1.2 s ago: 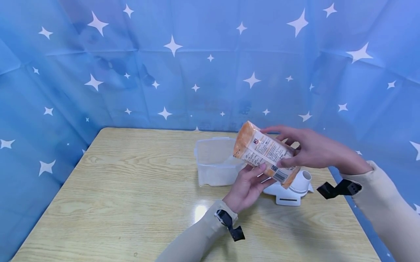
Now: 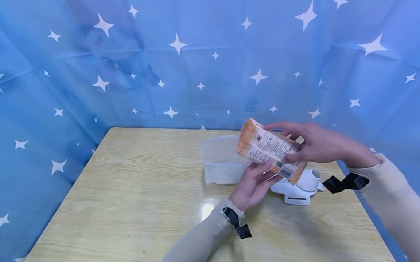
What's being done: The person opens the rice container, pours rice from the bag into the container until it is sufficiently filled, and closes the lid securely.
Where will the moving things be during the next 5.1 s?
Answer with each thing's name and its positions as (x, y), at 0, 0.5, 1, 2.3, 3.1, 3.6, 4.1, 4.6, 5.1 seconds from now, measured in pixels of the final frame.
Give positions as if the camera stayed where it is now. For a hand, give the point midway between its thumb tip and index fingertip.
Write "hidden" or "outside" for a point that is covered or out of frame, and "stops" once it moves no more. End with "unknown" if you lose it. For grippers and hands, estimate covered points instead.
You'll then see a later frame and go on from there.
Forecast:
right hand: (279, 145) (279, 145) (280, 145) (279, 144) (284, 144) (290, 146) stops

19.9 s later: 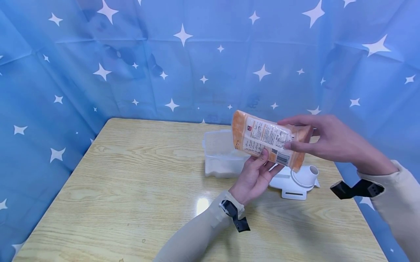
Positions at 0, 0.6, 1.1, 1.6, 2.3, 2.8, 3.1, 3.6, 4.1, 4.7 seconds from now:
right hand: (287, 137) (288, 136) (287, 137) (287, 137) (288, 137) (287, 136) (287, 133) (292, 129) (290, 134) (289, 134)

